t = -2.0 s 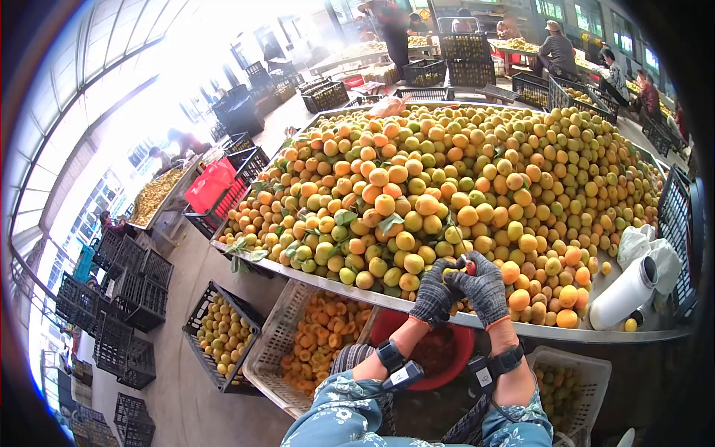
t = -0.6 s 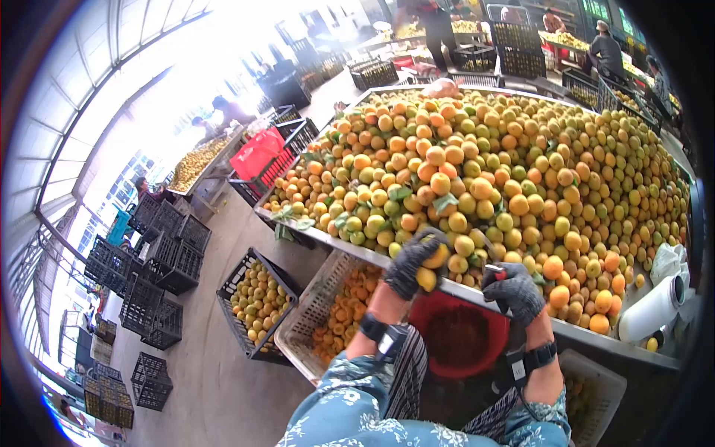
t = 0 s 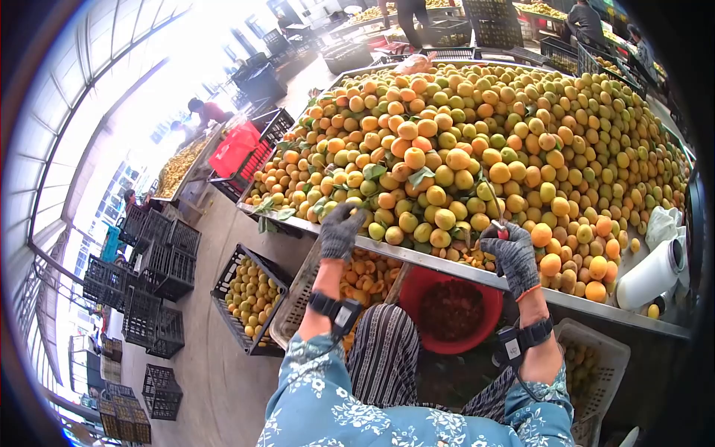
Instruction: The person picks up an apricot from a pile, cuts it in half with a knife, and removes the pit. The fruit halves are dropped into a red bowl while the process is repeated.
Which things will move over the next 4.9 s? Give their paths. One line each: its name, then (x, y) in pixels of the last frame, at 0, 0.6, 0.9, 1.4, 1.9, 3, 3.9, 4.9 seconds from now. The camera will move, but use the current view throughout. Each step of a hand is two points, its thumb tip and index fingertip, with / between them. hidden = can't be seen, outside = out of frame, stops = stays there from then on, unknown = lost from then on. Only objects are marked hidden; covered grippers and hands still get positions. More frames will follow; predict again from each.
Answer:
curved knife with red handle: (499, 223) (500, 225) (494, 211) (468, 222) (470, 217) (473, 221) (471, 227) (459, 227)
yellow-orange apricot: (414, 159) (416, 159) (440, 190) (447, 199) (457, 207) (464, 211) (461, 209) (435, 209)
left hand: (363, 212)/(360, 209) (421, 166)/(407, 155) (440, 197)/(437, 173) (454, 213)/(452, 188) (464, 220)/(460, 198) (456, 209)/(468, 201) (449, 200)/(459, 200) (421, 192)/(437, 197)
right hand: (485, 242)/(485, 237) (485, 242)/(487, 237) (490, 227)/(490, 221) (470, 234)/(467, 240) (468, 231)/(467, 230) (469, 238)/(471, 232) (468, 241)/(474, 232) (462, 245)/(462, 244)

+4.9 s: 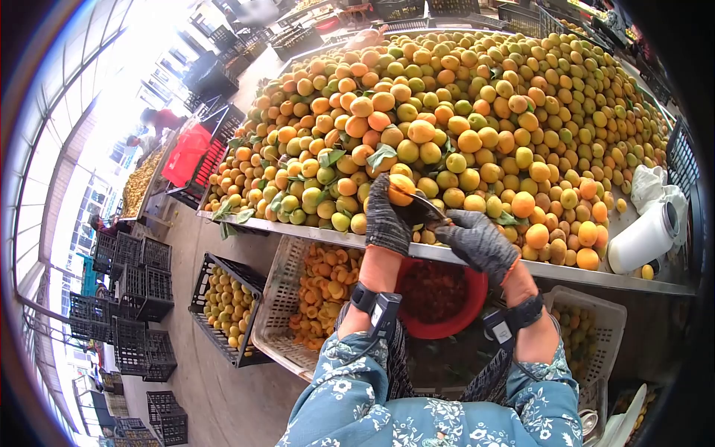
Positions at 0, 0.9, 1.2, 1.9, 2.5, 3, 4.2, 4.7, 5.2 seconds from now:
curved knife with red handle: (431, 208) (515, 178) (494, 181) (555, 169) (557, 176) (544, 174) (463, 205) (456, 212) (525, 176)
yellow-orange apricot: (401, 190) (463, 203) (459, 220) (471, 228) (487, 240) (484, 246) (441, 248) (352, 238) hidden
left hand: (383, 173)/(402, 176) (430, 191)/(454, 186) (457, 209)/(463, 196) (477, 244)/(481, 215) (493, 262)/(498, 226) (493, 264)/(498, 224) (462, 231)/(465, 221) (348, 221)/(360, 219) (351, 188)/(345, 179)
right hand: (438, 229)/(437, 227) (500, 200)/(485, 184) (482, 211)/(470, 193) (527, 172)/(522, 173) (524, 182)/(516, 178) (518, 181)/(507, 179) (456, 233)/(456, 217) (456, 250)/(449, 241) (500, 186)/(499, 185)

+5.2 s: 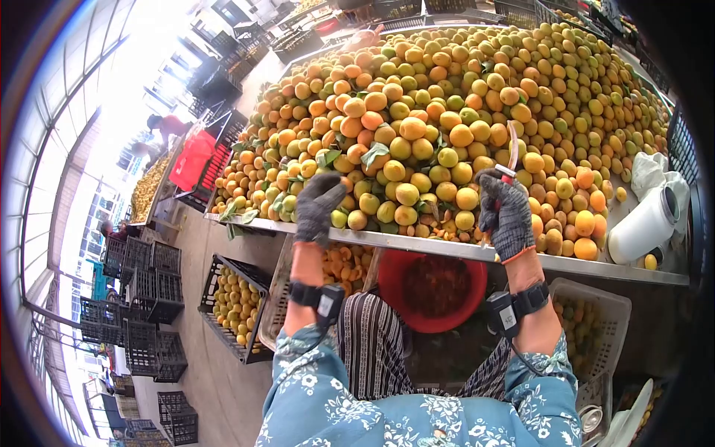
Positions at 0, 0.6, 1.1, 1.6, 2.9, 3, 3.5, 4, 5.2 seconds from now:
curved knife with red handle: (509, 165) (501, 171) (463, 179) (423, 200) (435, 200) (435, 201) (438, 205) (429, 194) (437, 201)
large yellow-orange apricot: (412, 129) (412, 125) (399, 178) (397, 183) (420, 189) stops
left hand: (344, 186)/(338, 177) (427, 135)/(411, 118) (414, 185)/(398, 158) (417, 202)/(402, 163) (414, 186)/(423, 175) (410, 183)/(421, 176) (413, 180)/(426, 173) (398, 173)/(420, 175) (414, 177)/(421, 173)
right hand: (484, 177)/(485, 176) (479, 182)/(474, 184) (456, 194)/(456, 190) (426, 210)/(422, 214) (430, 212)/(433, 201) (430, 214)/(434, 204) (433, 215)/(439, 206) (428, 213)/(433, 198) (434, 217)/(438, 205)

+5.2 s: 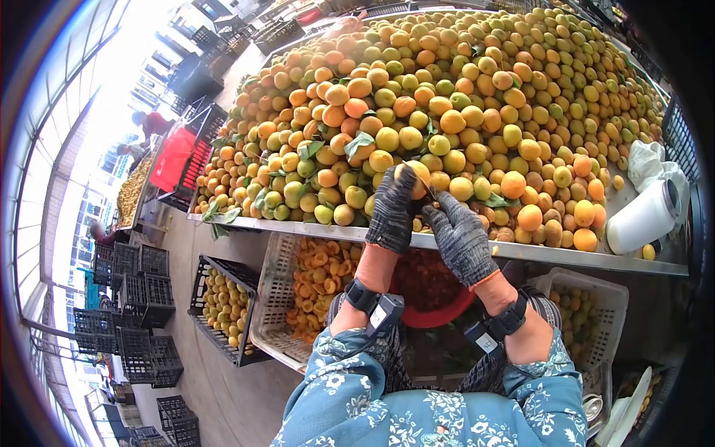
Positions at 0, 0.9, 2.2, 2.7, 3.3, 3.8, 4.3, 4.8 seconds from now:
curved knife with red handle: (430, 193) (426, 196) (422, 191) (463, 169) (499, 159) (483, 158) (519, 148) (555, 151)
large yellow-orange apricot: (414, 179) (414, 181) (407, 178) (446, 200) (442, 194) (442, 205) (441, 208) (476, 229)
left hand: (405, 167)/(412, 163) (396, 164)/(412, 167) (386, 168)/(404, 169) (434, 182)/(452, 189) (418, 201)/(426, 181) (425, 184)/(450, 188) (447, 208)/(458, 195) (483, 240)/(490, 213)
right hand: (428, 211)/(432, 197) (427, 216)/(432, 194) (426, 209)/(423, 208) (440, 212)/(447, 179) (476, 191)/(467, 175) (461, 196)/(448, 172) (489, 167)/(482, 156) (526, 151)/(514, 154)

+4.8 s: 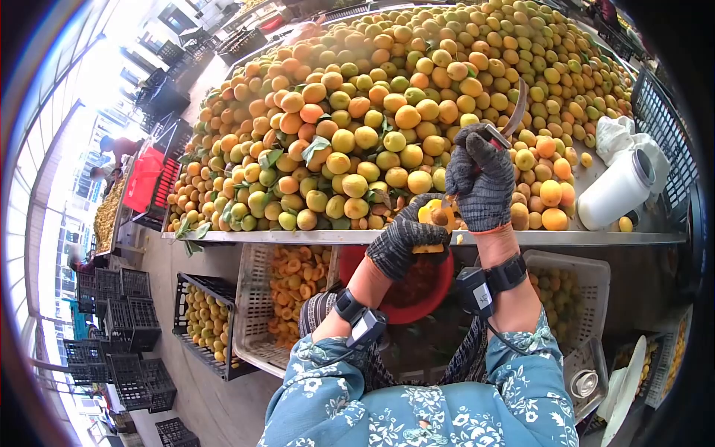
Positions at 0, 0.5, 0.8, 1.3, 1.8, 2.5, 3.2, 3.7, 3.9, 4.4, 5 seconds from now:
curved knife with red handle: (505, 132) (484, 134) (473, 142) (466, 133) (438, 153) (409, 173) (405, 187) (407, 187) (414, 175) (375, 187) (366, 190)
large yellow-orange apricot: (435, 220) (429, 222) (422, 221) (404, 203) (395, 197) (377, 204) hidden hidden hidden hidden hidden
orange apricot: (292, 103) (292, 103) (292, 103) (292, 103) (292, 103) (292, 103) (292, 103) (293, 100) (305, 114) (344, 176) (342, 179)
left hand: (442, 230)/(448, 203) (441, 246)/(445, 211) (438, 235)/(435, 204) (421, 215)/(408, 191) (415, 212)/(399, 187) (392, 218)/(374, 190) (275, 177)/(269, 170) (308, 108)/(290, 89) (318, 123)/(299, 103) (353, 187)/(343, 153) (362, 186)/(349, 161)
right hand: (474, 135)/(463, 140) (455, 142)/(443, 146) (450, 142)/(441, 152) (440, 148)/(443, 156) (415, 181)/(415, 180) (396, 200)/(395, 205) (393, 215)/(391, 199) (397, 208)/(401, 203) (395, 194)/(398, 193) (377, 196)/(375, 203) (369, 209)/(371, 201)

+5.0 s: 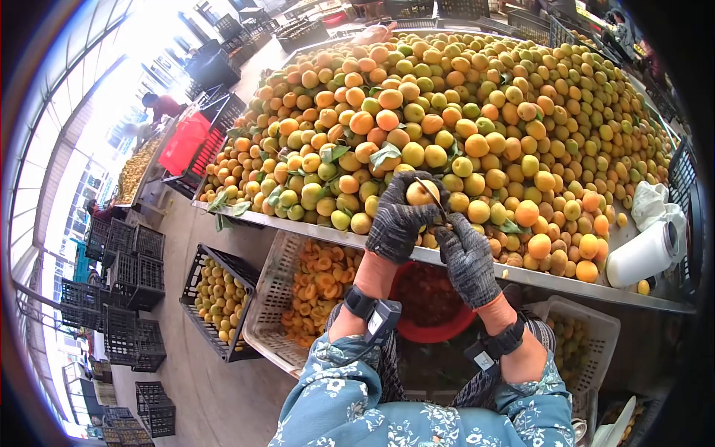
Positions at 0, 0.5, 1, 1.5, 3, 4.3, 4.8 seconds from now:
curved knife with red handle: (440, 210) (446, 213) (443, 213) (445, 217) (453, 215) (489, 190) (513, 188)
orange apricot: (421, 194) (438, 199) (434, 198) (434, 200) (447, 202) (456, 212) (466, 217)
left hand: (441, 207)/(431, 178) (429, 194)/(442, 185) (416, 183)/(437, 189) (423, 185)/(433, 185) (432, 185)/(443, 187) (443, 195)/(453, 203) (448, 204)/(470, 210)
right hand: (440, 230)/(441, 221) (443, 224)/(445, 210) (443, 231)/(448, 215) (441, 230)/(447, 217) (449, 227)/(454, 218) (466, 218)/(472, 197) (481, 224)/(476, 205)

